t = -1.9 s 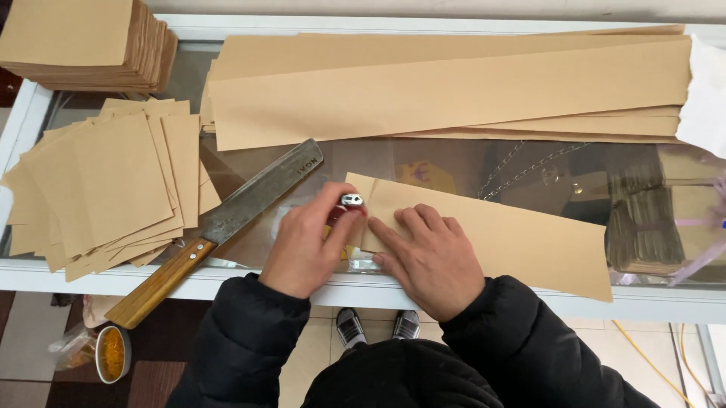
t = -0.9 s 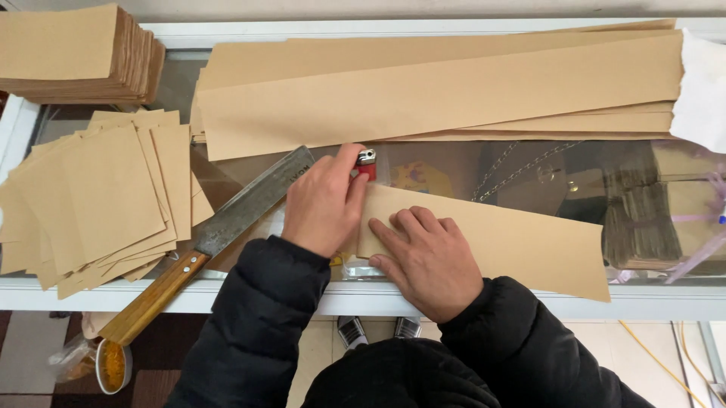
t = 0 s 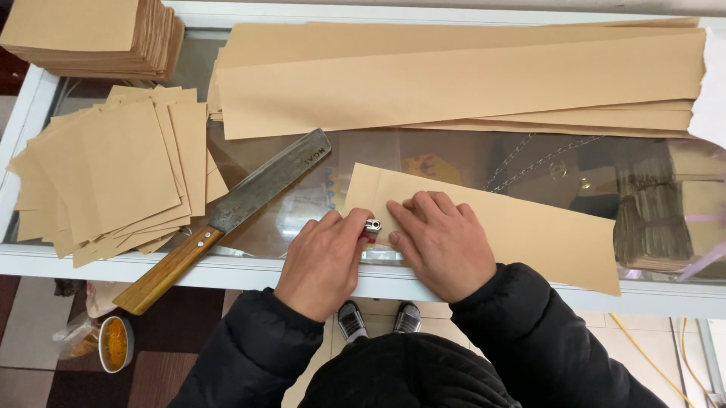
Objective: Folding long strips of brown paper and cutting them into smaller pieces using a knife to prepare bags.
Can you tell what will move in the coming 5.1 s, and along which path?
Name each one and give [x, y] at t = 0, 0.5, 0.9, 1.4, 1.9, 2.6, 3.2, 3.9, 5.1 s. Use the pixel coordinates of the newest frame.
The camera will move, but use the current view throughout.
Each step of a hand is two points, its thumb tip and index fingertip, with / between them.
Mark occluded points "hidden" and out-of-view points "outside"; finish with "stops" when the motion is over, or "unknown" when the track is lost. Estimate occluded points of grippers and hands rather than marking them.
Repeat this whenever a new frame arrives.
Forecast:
red lighter: [370, 231] [306, 220] [300, 226] stops
folded brown paper piece: [438, 218] [438, 218] [438, 218] [438, 218] [438, 218] [438, 218] [444, 242] [369, 303] [435, 245]
left hand: [360, 241]/[370, 232] [306, 230]/[299, 189] [386, 220]/[364, 205] [398, 196]/[370, 189] [405, 190]/[376, 180] [396, 229]/[361, 225] [388, 261]/[389, 240] [315, 286]/[347, 282] [230, 242]/[207, 211]
right hand: [394, 234]/[391, 208] [458, 229]/[468, 183] [450, 239]/[464, 194] [445, 239]/[465, 194] [444, 239]/[469, 191] [510, 255]/[510, 234] [515, 278]/[510, 250] [474, 285]/[466, 248] [420, 256]/[428, 260]

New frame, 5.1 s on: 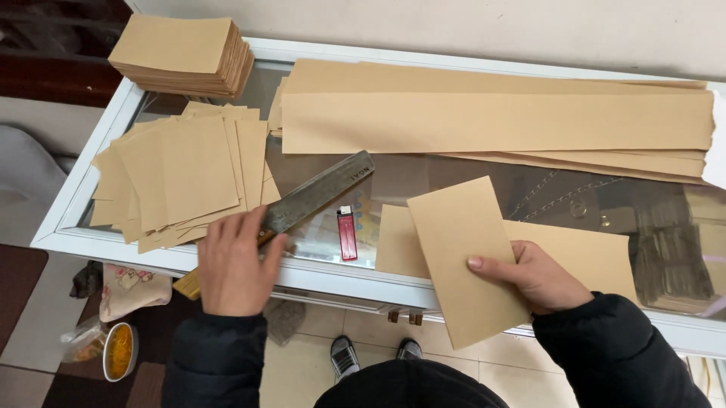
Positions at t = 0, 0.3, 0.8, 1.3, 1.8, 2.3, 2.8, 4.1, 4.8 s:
large knife with wooden handle: [279, 220] [282, 221] [328, 238] [333, 235] [385, 231] [385, 231] [339, 244] [371, 251] [336, 253]
folded brown paper piece: [468, 260] [479, 258] [504, 243] [499, 246] [450, 255] [458, 257] [486, 259] [467, 275] [476, 283]
left hand: [281, 241]/[264, 211] [278, 248]/[263, 211] [326, 264]/[307, 227] [331, 259]/[313, 225] [386, 251]/[365, 217] [386, 254]/[365, 220] [341, 265]/[322, 227] [376, 274]/[354, 236] [339, 273]/[321, 234]
right hand: [457, 264]/[463, 270] [473, 254]/[470, 262] [507, 241]/[494, 248] [502, 246]/[489, 247] [449, 260]/[440, 261] [459, 262]/[449, 264] [487, 263]/[479, 269] [467, 281]/[458, 283] [479, 288]/[470, 292]

